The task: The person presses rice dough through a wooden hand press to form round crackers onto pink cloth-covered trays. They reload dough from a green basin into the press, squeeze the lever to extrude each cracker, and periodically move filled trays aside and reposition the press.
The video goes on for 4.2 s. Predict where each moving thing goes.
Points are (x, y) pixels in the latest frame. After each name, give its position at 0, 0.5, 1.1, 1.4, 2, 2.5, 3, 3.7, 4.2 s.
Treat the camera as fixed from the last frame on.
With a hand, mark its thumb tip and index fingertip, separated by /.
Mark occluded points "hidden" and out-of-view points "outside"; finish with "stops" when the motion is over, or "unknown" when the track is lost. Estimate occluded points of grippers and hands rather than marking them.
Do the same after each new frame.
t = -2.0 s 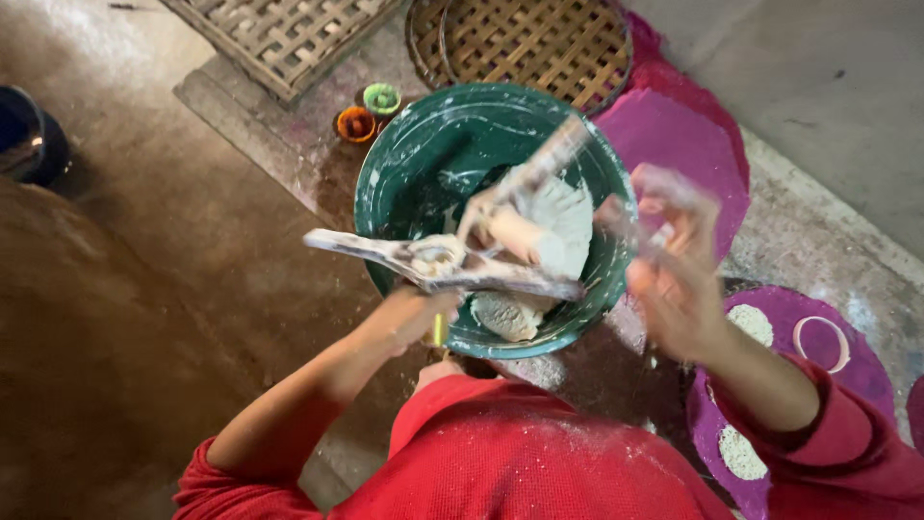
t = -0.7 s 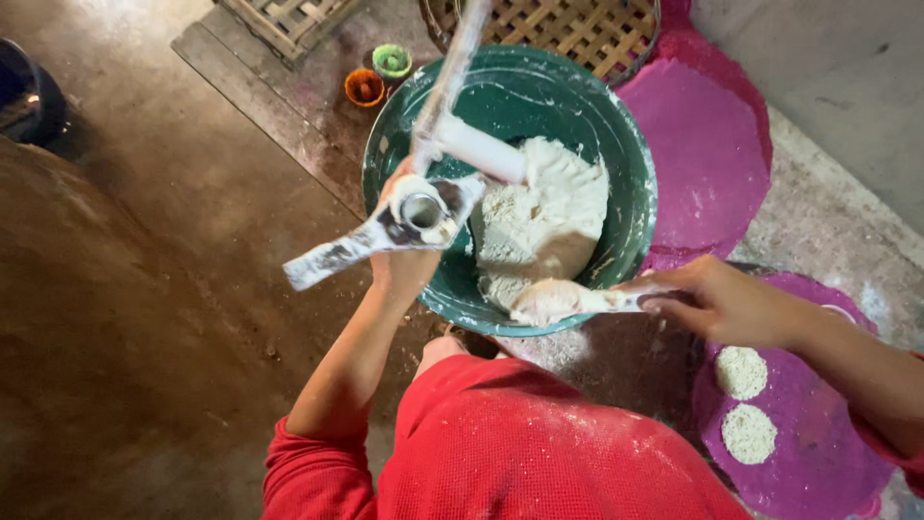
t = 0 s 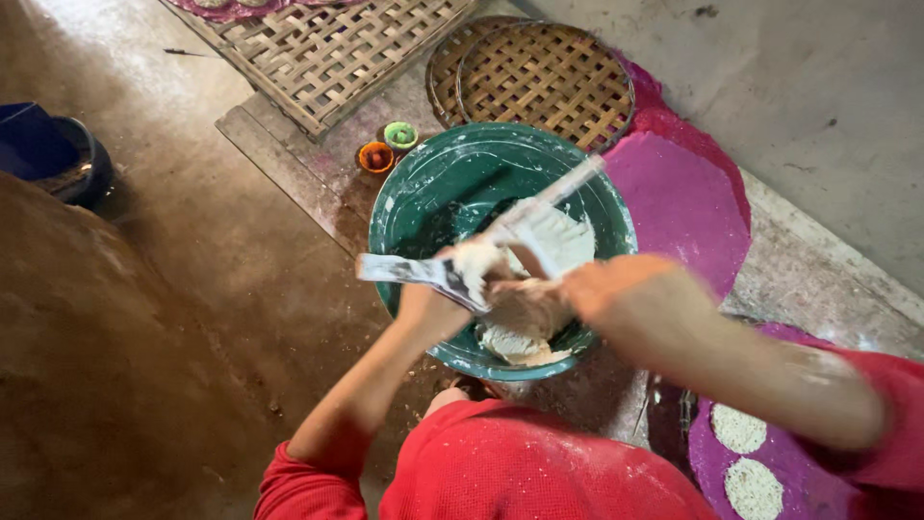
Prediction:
wooden press base with brass cylinder: (465, 276) (444, 250) (446, 262) (467, 258) (423, 213) (422, 203) (593, 336) (790, 495) outside
wooden press plunger with handles: (520, 224) (485, 190) (504, 190) (531, 195) (453, 132) (436, 118) (715, 294) outside outside
dough-covered wooden spatula: (531, 292) (548, 250) (540, 236) (500, 262) (475, 272) (481, 246) (470, 293) stops
round tray with magenta cloth: (780, 433) (780, 433) (780, 433) (780, 433) (780, 433) (780, 433) (780, 433) (780, 433) (795, 454)
left hand: (495, 293)/(494, 278) (485, 254)/(478, 224) (482, 251)/(463, 194) (495, 273)/(487, 212) (454, 217)/(433, 180) (449, 194)/(387, 140) (581, 374)/(603, 339) outside (786, 336)/(760, 309)
right hand: (597, 303)/(588, 297) (640, 293)/(621, 279) (627, 268)/(621, 246) (535, 275)/(534, 265) (528, 305)/(511, 269) (526, 288)/(514, 257) (763, 322)/(747, 224) outside outside

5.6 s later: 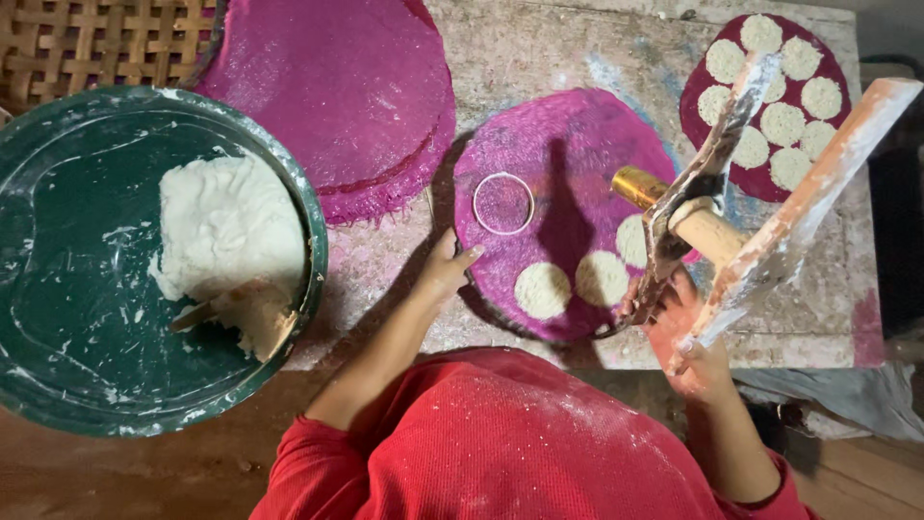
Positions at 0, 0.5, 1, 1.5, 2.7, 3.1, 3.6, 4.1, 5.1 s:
wooden press base with brass cylinder: (681, 209) (676, 205) (528, 269) (544, 233) (504, 218) (524, 203) (515, 202) (685, 221) (627, 189)
wooden press plunger with handles: (765, 257) (756, 252) (599, 247) (606, 197) (537, 195) (561, 178) (570, 200) (748, 254) (679, 198)
thin plastic ring mold: (502, 204) (495, 210) (505, 232) (505, 232) (505, 232) (505, 232) (505, 232) (505, 231) (488, 175)
round tray with magenta cloth: (566, 214) (559, 192) stops
left hand: (489, 241)/(484, 215) (494, 244)/(493, 236) (460, 147)/(521, 140) (458, 134)/(490, 109) (423, 103)/(445, 109) (445, 84)/(471, 85) (461, 128)/(468, 117) (512, 273)/(489, 188) (499, 162)/(451, 98)
right hand: (674, 346)/(658, 259) (673, 341)/(651, 260) (659, 315)/(581, 321) (669, 240)/(645, 258) (583, 233)/(580, 271) (606, 214)/(600, 251) (606, 254)/(574, 241) (723, 333)/(683, 254) (691, 271)/(630, 240)

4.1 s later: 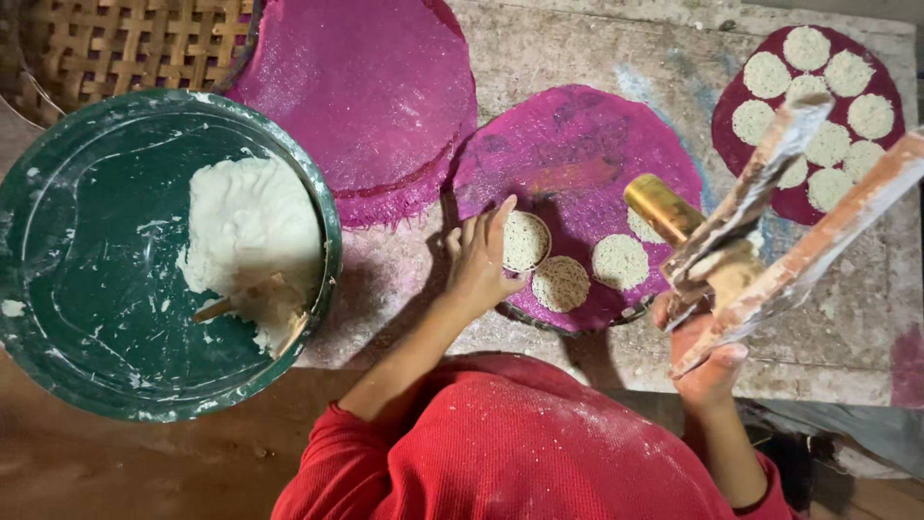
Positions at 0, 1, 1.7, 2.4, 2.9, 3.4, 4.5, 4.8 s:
wooden press base with brass cylinder: (707, 243) (648, 205) (498, 176) (499, 173) (520, 161) (544, 163) (738, 229) (680, 243)
wooden press plunger with handles: (772, 282) (702, 219) (524, 156) (523, 151) (540, 141) (577, 153) (767, 240) (707, 237)
thin plastic ring mold: (521, 241) (506, 185) (507, 186) (507, 186) (507, 186) (507, 186) (561, 185) (569, 195)
left hand: (527, 283)/(507, 197) (518, 172)/(471, 108) (385, 86)/(417, 110) (400, 64)/(426, 89) (418, 56)/(444, 76) (456, 140)/(463, 132) (577, 215)/(568, 131) (584, 231)/(587, 146)
right hand: (740, 363)/(704, 276) (711, 296)/(649, 258) (562, 178)/(586, 214) (558, 171)/(585, 210) (576, 156)/(592, 180) (612, 181)/(595, 179) (763, 286)/(677, 279) (706, 275)/(639, 283)

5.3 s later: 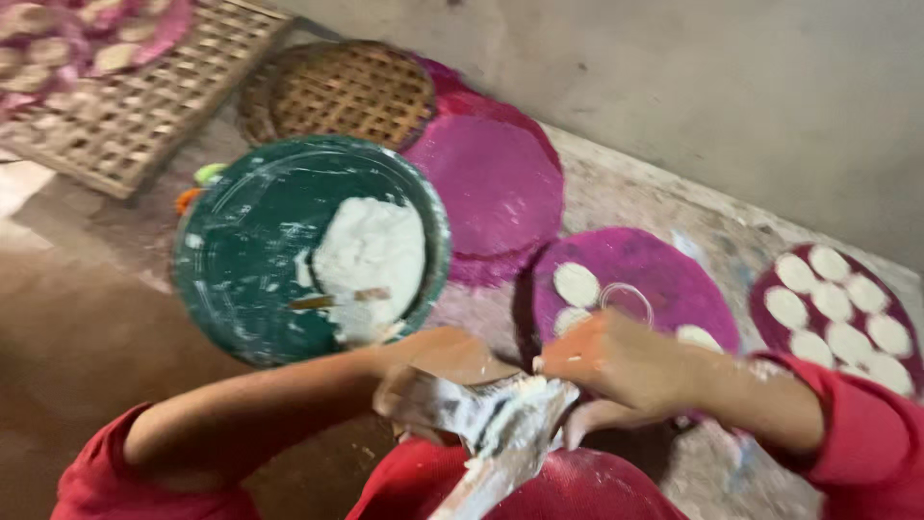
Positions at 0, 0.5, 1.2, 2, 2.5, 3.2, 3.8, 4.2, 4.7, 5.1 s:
wooden press base with brass cylinder: (484, 416) (267, 281) (335, 302) (248, 283) (188, 322) (249, 259) (240, 243) (291, 230) (289, 245) (278, 241)
wooden press plunger with handles: (517, 448) (442, 342) (400, 261) (280, 206) (240, 237) (254, 158) (281, 140) (286, 142) (308, 148) (289, 178)
dough-covered wooden spatula: (338, 299) hidden hidden (330, 298) (371, 238) (347, 205) (422, 164) (345, 161) (339, 218) (325, 232)
left hand: (501, 413)/(524, 384) (296, 319)/(313, 314) (350, 336)/(369, 305) (282, 298)/(283, 280) (205, 342)/(222, 302) (283, 281)/(287, 251) (281, 258)/(251, 196) (323, 234)/(271, 169) (311, 225)/(291, 180) (310, 242)/(285, 206)
right hand: (580, 440)/(565, 381) (489, 317)/(494, 299) (454, 280)/(406, 296) (382, 293)/(387, 274) (428, 245)/(413, 254) (394, 234)/(369, 208) (467, 192)/(460, 204) (404, 190)/(397, 164) (396, 225)/(394, 217) (405, 255)/(387, 235)

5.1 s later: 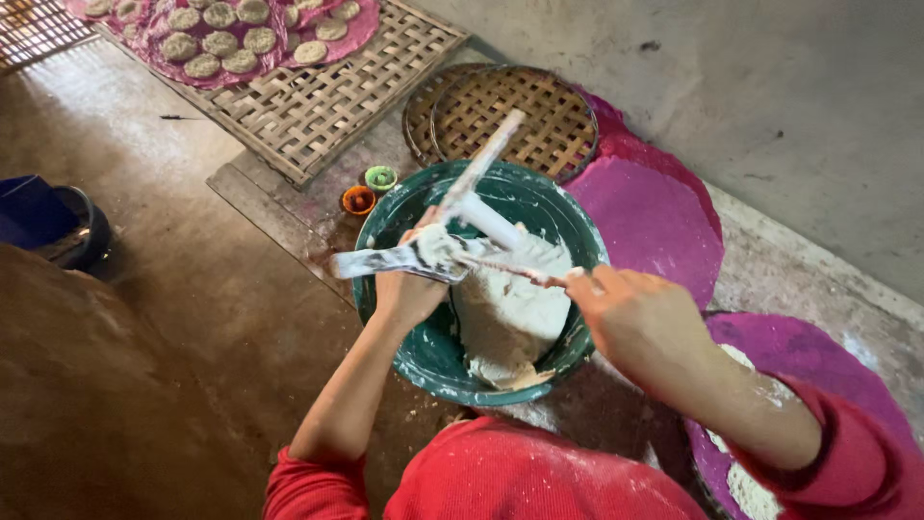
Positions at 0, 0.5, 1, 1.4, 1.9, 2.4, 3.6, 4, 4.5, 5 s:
wooden press base with brass cylinder: (436, 256) (419, 240) (455, 239) (438, 255) (373, 257) (398, 268) (384, 291) (385, 290) (442, 302) (440, 289)
wooden press plunger with handles: (462, 198) (433, 166) (453, 154) (464, 180) (435, 195) (461, 216) (390, 213) (392, 214) (470, 223) (474, 233)
dough-covered wooden spatula: (513, 269) (527, 252) (506, 244) (513, 276) (555, 237) (529, 252) (489, 326) (498, 323) (532, 307) (514, 301)
left hand: (464, 262)/(452, 224) (457, 243)/(438, 210) (464, 247)/(458, 210) (447, 241)/(435, 188) (408, 280)/(410, 247) (423, 301)/(431, 275) (420, 289)/(388, 251) (424, 288)/(383, 243) (458, 301)/(455, 261) (465, 298)/(456, 248)
right hand: (575, 304)/(558, 280) (579, 302)/(560, 262) (542, 286)/(529, 262) (549, 287)/(535, 276) (611, 272)/(593, 242) (583, 277)/(563, 249) (520, 319)/(518, 323) (534, 338)/(534, 336) (587, 307)/(568, 311) (590, 325)/(570, 306)

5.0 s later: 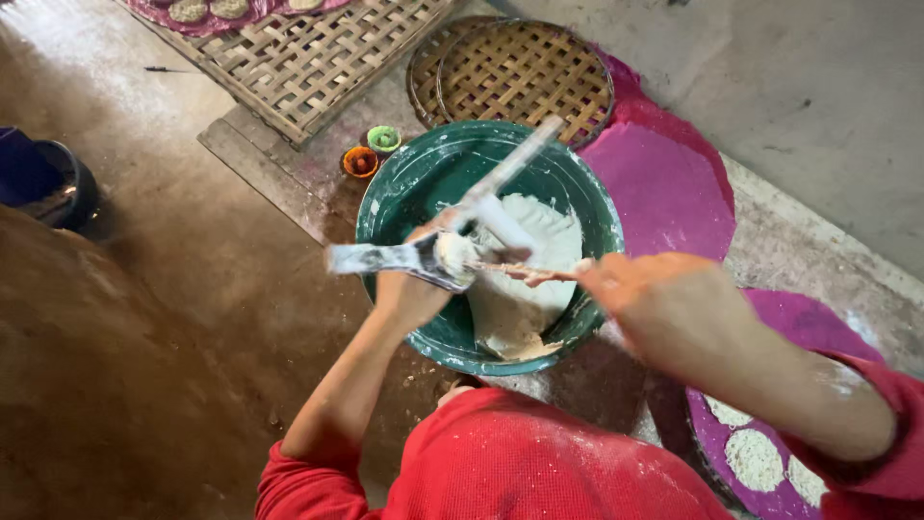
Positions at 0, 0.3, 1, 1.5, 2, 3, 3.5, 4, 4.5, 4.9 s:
wooden press base with brass cylinder: (448, 257) (476, 261) (448, 222) (407, 210) (688, 404) outside (800, 487) (813, 420) (820, 420) (796, 392)
wooden press plunger with handles: (484, 199) (526, 205) (447, 126) (453, 129) outside outside outside (873, 426) (875, 432) (843, 403)
dough-covered wooden spatula: (527, 272) (505, 273) (519, 226) (494, 290) stops
thin plastic ring mold: (789, 387) (789, 387) (789, 387) (789, 387) (789, 387) (746, 395) (767, 416) stops
left hand: (473, 267)/(464, 216) (503, 280)/(492, 211) (462, 225)/(451, 194) (445, 233)/(444, 206) (704, 457)/(708, 416) (724, 420)/(724, 416) (820, 346)/(873, 371) (780, 284)/(800, 304) (790, 299)/(806, 311) (784, 266)/(803, 284)
right hand: (605, 298)/(585, 278) (554, 288)/(536, 271) (554, 269)/(538, 236) (540, 304)/(538, 265) (910, 519)/outside outside outside (922, 498)/outside (908, 487)/outside (864, 461)/(829, 493)

